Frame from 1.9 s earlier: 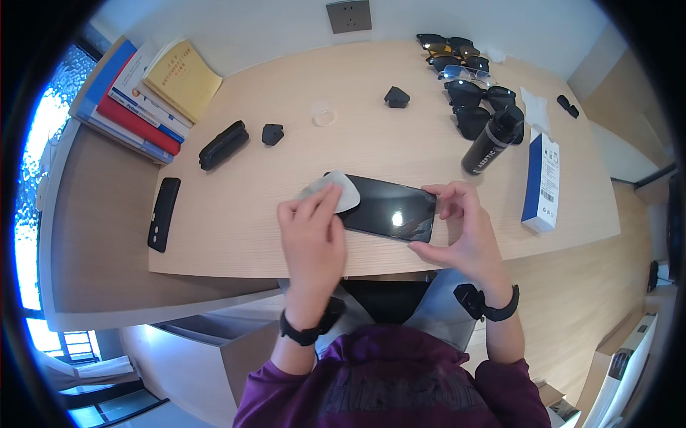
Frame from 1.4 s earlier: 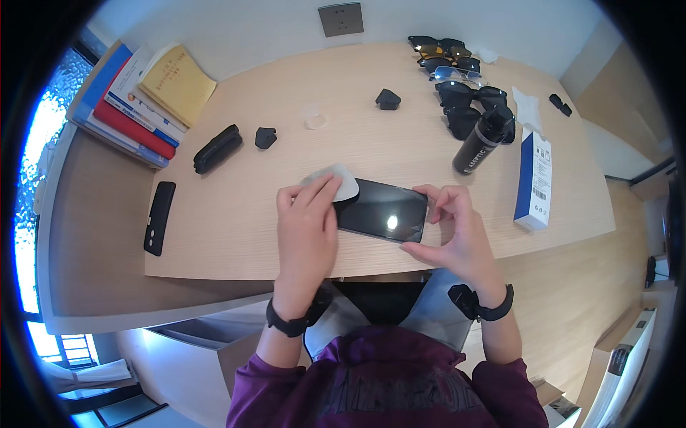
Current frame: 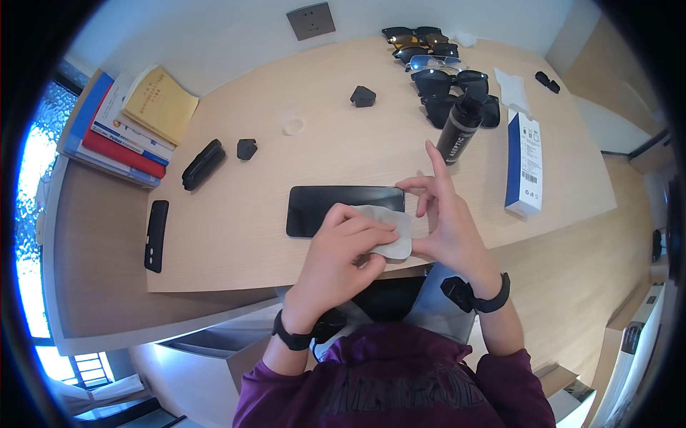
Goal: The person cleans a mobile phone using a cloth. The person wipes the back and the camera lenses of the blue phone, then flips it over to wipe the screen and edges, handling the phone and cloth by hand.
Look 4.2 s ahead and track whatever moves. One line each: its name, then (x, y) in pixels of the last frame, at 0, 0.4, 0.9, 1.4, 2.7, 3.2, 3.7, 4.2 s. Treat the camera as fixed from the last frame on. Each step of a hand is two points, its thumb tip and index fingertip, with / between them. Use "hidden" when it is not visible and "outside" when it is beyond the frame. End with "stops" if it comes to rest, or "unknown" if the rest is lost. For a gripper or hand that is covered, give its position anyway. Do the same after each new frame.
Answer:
gray cleaning cloth: (384, 230) (393, 205) (329, 179) (296, 212) (364, 195) (384, 232) (301, 208) (334, 198)
left hand: (371, 254)/(393, 235) (393, 228)/(413, 205) (322, 196)/(331, 168) (289, 236)/(293, 205) (354, 224)/(365, 191) (362, 261)/(395, 236) (291, 233)/(306, 205) (317, 223)/(336, 190)
right hand: (394, 239)/(426, 142) (392, 240)/(428, 141) (390, 245)/(426, 139) (392, 245)/(426, 139) (391, 244)/(416, 147) (395, 246)/(413, 150) (395, 244)/(406, 163) (395, 245)/(408, 174)

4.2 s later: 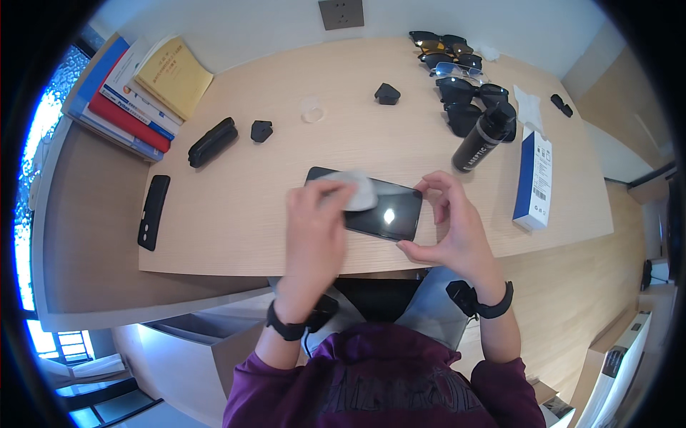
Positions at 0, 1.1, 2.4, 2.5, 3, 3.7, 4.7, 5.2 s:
gray cleaning cloth: (349, 192) (374, 208) (351, 204) (345, 204) (361, 202) (362, 201) (353, 197) (311, 187)
left hand: (329, 216)/(353, 184) (359, 231)/(386, 205) (332, 199)/(322, 169) (325, 197)/(321, 172) (353, 204)/(354, 178) (373, 241)/(390, 209) (365, 234)/(383, 199) (330, 217)/(339, 180)
right hand: (405, 246)/(426, 177) (405, 242)/(427, 188) (378, 209)/(389, 163) (377, 204)/(391, 154) (393, 208)/(395, 174) (400, 245)/(412, 183) (397, 245)/(417, 199) (395, 246)/(415, 199)

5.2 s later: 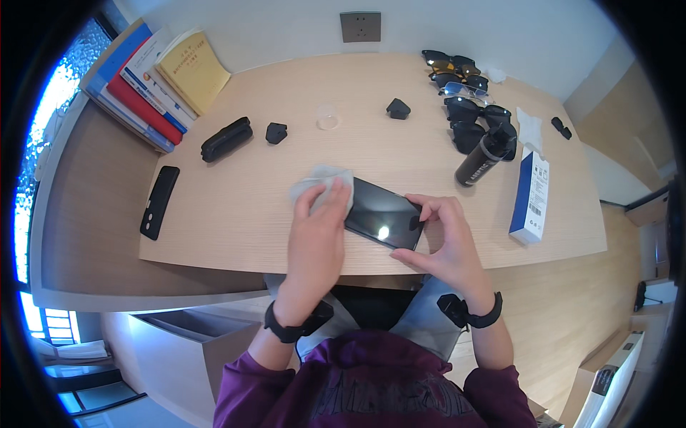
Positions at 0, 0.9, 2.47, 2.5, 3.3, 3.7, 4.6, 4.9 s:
blue smartphone: (368, 209) (369, 209) (359, 167) (360, 167) (358, 168) (364, 166) (361, 166) (370, 168)
gray cleaning cloth: (323, 189) (327, 187) (349, 154) (343, 151) (314, 154) (343, 143) (347, 146) (365, 160)
left hand: (337, 220)/(350, 185) (341, 219)/(352, 181) (358, 171)/(364, 164) (353, 168)/(360, 163) (315, 169)/(326, 148) (358, 161)/(367, 148) (355, 172)/(371, 153) (360, 184)/(366, 125)
right hand: (397, 252)/(419, 208) (401, 251)/(416, 210) (384, 197)/(383, 150) (383, 197)/(382, 151) (382, 200)/(382, 154) (380, 198)/(380, 149) (384, 201)/(379, 151) (384, 202)/(385, 139)

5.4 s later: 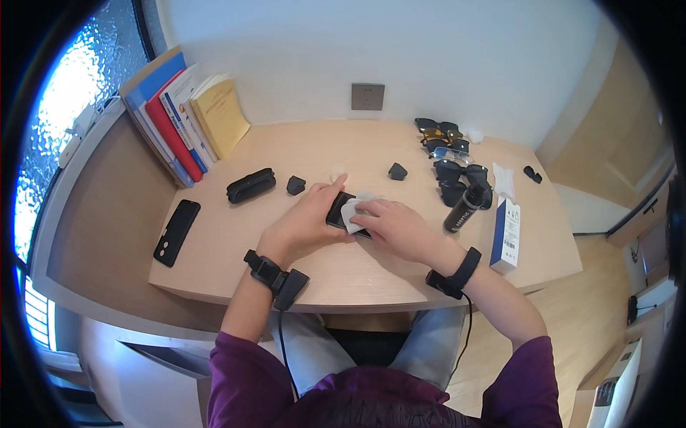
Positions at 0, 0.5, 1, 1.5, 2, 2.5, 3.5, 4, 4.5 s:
gray cleaning cloth: (360, 212) (342, 203) (344, 211) (403, 216) (348, 208) (407, 230) (395, 251) (399, 250) (389, 231)
left hand: (350, 240)/(345, 178) (351, 232)/(339, 170) (350, 233)/(336, 173) (354, 234)/(337, 184) (354, 235)/(339, 189) (350, 233)/(332, 189) (350, 230)/(334, 183) (355, 238)/(339, 194) (355, 237)/(339, 197)
right hand: (367, 237)/(356, 222) (350, 217)/(343, 208) (355, 232)/(338, 222) (414, 234)/(405, 221) (352, 231)/(347, 218) (414, 253)/(403, 234) (395, 270)/(392, 252) (406, 270)/(394, 257) (391, 250)/(378, 237)

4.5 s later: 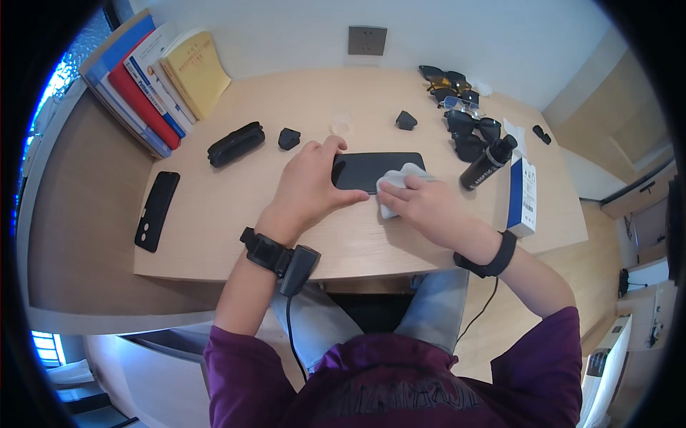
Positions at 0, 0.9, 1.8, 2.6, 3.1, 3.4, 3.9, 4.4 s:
blue smartphone: (377, 172) (375, 156) (373, 152) (372, 140) (368, 132) (365, 111) (348, 111) (331, 103)
gray cleaning cloth: (400, 187) (408, 137) (352, 164) (417, 136) (426, 124) (397, 135) (357, 166) (331, 202)
left hand: (362, 195)/(341, 149) (363, 171)/(342, 164) (350, 175)/(338, 168) (357, 152)/(346, 150) (344, 127)/(345, 147) (344, 128)/(344, 143) (320, 119)/(331, 137) (307, 118)/(322, 129)
right hand: (402, 209)/(387, 194) (412, 160)/(399, 131) (359, 187)/(346, 155) (424, 135)/(416, 114) (432, 123)/(419, 116) (398, 136)/(387, 122) (370, 185)/(360, 150) (353, 224)/(332, 184)

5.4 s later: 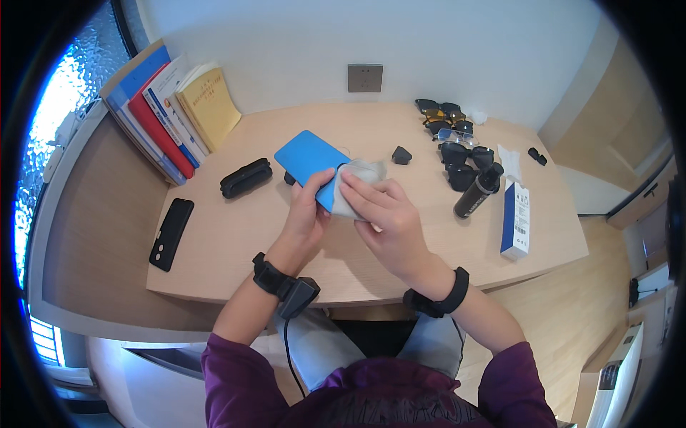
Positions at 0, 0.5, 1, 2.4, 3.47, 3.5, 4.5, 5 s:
blue smartphone: (320, 171) (313, 166) (315, 166) (324, 181) (340, 193) (345, 191) hidden hidden
gray cleaning cloth: (358, 185) (363, 228) (379, 181) (372, 207) (380, 203) (379, 204) hidden hidden
left hand: (322, 169)/(333, 167) (327, 166)/(328, 163) (331, 163)/(339, 168) (314, 172)/(333, 163) (335, 187)/(354, 179) (336, 187)/(355, 177) (306, 204)/(299, 186) (351, 170)/(350, 155)
right hand: (359, 218)/(343, 186) (373, 249)/(354, 228) (382, 201)/(370, 175) (383, 222)/(369, 209) (397, 214)/(381, 202) (394, 217)/(378, 205) (317, 216)/(310, 195) (299, 206)/(289, 165)

